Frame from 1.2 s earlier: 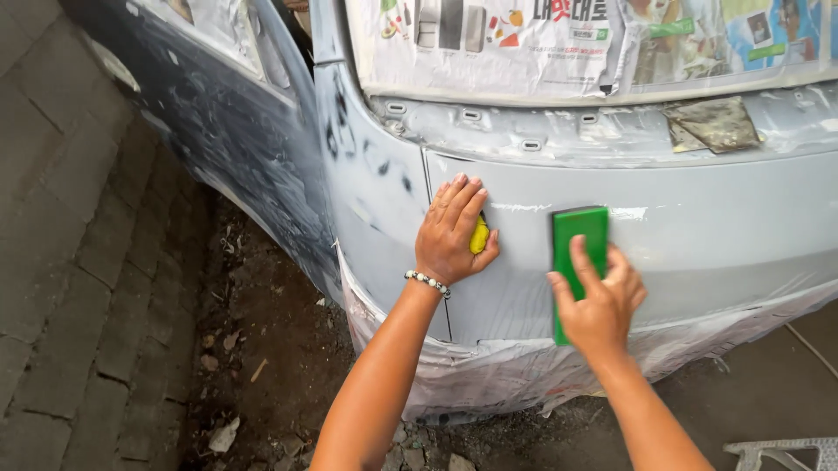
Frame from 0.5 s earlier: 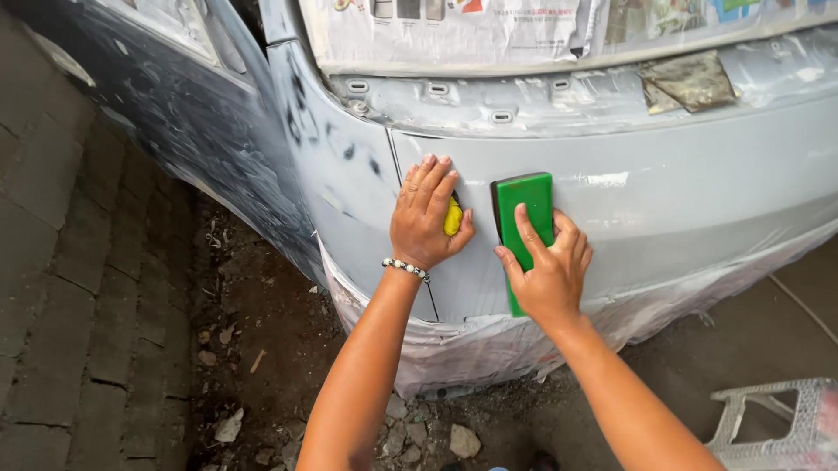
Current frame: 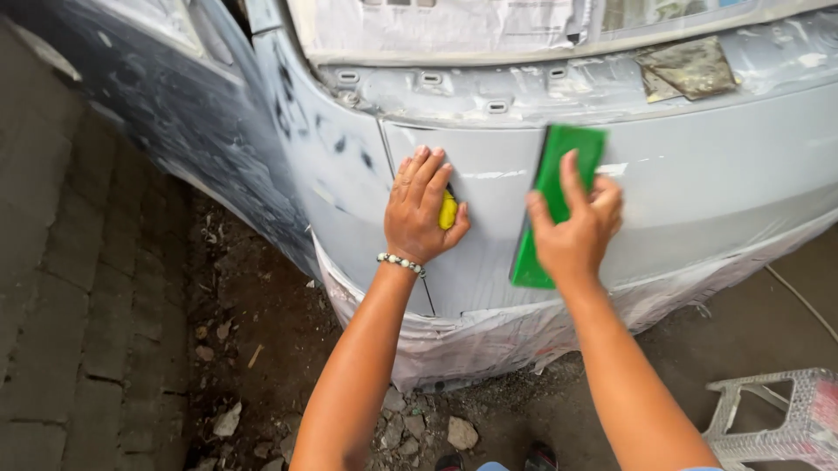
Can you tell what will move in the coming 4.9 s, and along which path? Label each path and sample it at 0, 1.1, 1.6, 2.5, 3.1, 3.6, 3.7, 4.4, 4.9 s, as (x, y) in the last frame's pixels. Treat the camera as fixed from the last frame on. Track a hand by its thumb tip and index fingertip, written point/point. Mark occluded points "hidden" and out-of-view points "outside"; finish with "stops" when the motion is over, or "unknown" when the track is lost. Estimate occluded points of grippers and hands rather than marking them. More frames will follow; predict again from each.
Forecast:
green sanding block: (559, 207) (651, 210) (610, 221) (666, 211) (625, 231) (575, 206) (556, 198) (475, 173) (521, 162)
yellow sponge: (448, 209) (446, 206) (445, 210) (445, 206) (443, 208) (444, 206) (445, 206) (435, 206) (431, 198)
left hand: (460, 200)/(448, 164) (458, 198)/(447, 163) (457, 199)/(445, 164) (456, 198)/(445, 163) (455, 197)/(444, 164) (455, 196)/(444, 162) (457, 197)/(443, 161) (454, 198)/(417, 157) (449, 196)/(413, 155)
right hand: (516, 206)/(548, 159) (614, 205)/(665, 169) (598, 211)/(646, 172) (633, 205)/(683, 171) (613, 221)/(663, 183) (533, 213)/(564, 167) (525, 197)/(556, 152) (457, 178)/(456, 134) (485, 185)/(490, 140)

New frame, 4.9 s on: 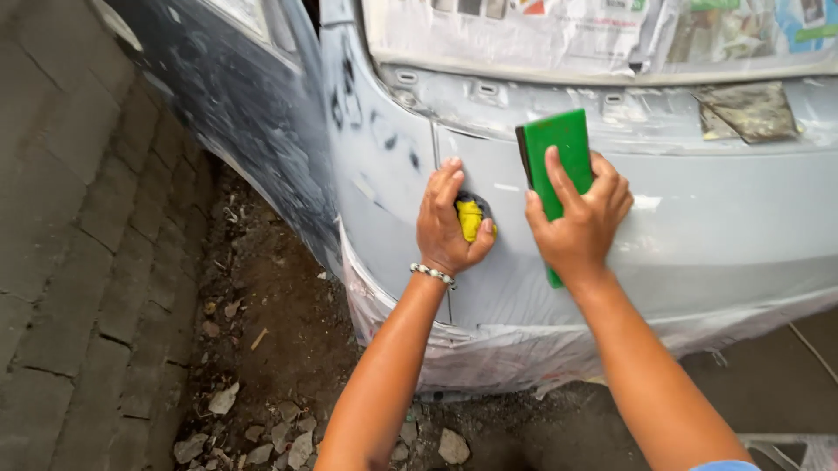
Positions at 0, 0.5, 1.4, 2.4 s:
green sanding block: (562, 194) (541, 221) (576, 232) (629, 234)
yellow sponge: (469, 218) (468, 225) (469, 230) (526, 233)
left hand: (486, 218)/(457, 175) (486, 220)/(458, 178) (485, 222)/(472, 185) (536, 223)/(527, 190)
right hand: (521, 211)/(533, 168) (517, 229)/(520, 191) (566, 227)/(585, 186) (608, 223)/(649, 188)

